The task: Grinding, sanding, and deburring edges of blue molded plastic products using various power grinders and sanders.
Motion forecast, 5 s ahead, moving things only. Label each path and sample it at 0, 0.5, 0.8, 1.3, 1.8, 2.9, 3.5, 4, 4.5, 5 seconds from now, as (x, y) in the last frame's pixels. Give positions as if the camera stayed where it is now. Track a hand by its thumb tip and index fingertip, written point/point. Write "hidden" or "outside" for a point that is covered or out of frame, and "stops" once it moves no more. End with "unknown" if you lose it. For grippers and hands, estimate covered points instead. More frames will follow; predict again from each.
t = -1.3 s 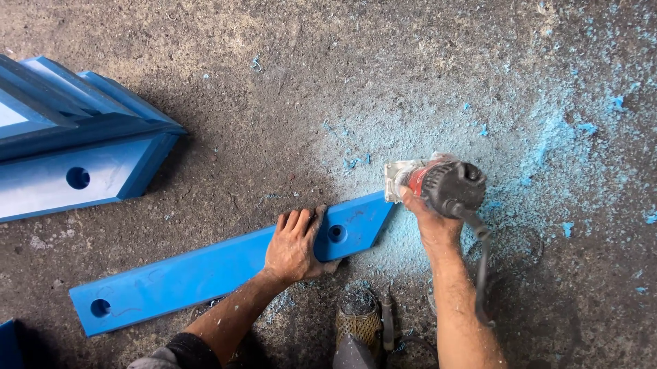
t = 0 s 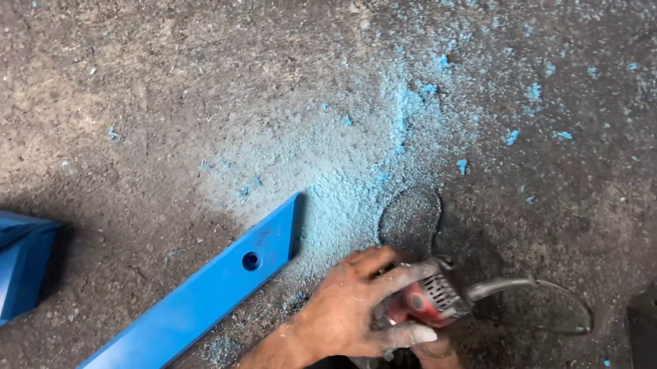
blue plastic bar with angled end and two holes: (195, 302) (195, 302) (195, 302) (195, 302) (195, 302) outside outside outside outside outside
red and black trim router: (423, 302) (440, 309) (443, 313) (523, 303) (487, 281) (476, 292) stops
teal angle grinder with green sanding disc: hidden (377, 262) (377, 262) (377, 262) (377, 262) (356, 317) outside outside outside outside
left hand: (422, 336)/(424, 265) (459, 354)/(447, 281) (445, 352)/(443, 284) (260, 295)/(257, 264) outside/(24, 366) (173, 352)/(142, 295) outside outside outside (157, 368)/(126, 311)

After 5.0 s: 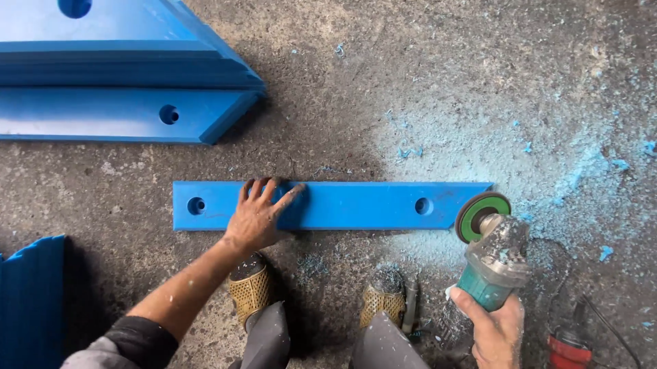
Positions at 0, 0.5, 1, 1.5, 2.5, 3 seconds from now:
blue plastic bar with angled end and two holes: (326, 206) (322, 185) (374, 197) (385, 196) stops
teal angle grinder with green sanding disc: (489, 277) (467, 298) (430, 290) (410, 268) (544, 230) (522, 239)
left hand: (293, 241)/(304, 185) (281, 211)/(289, 171) (326, 213)/(329, 195) (293, 219)/(296, 196) stops
right hand: (457, 295)/(470, 279) (444, 315)/(468, 292) (412, 305)/(433, 287) (396, 288)/(415, 266) (514, 244)/(529, 233) (502, 254)/(512, 241)

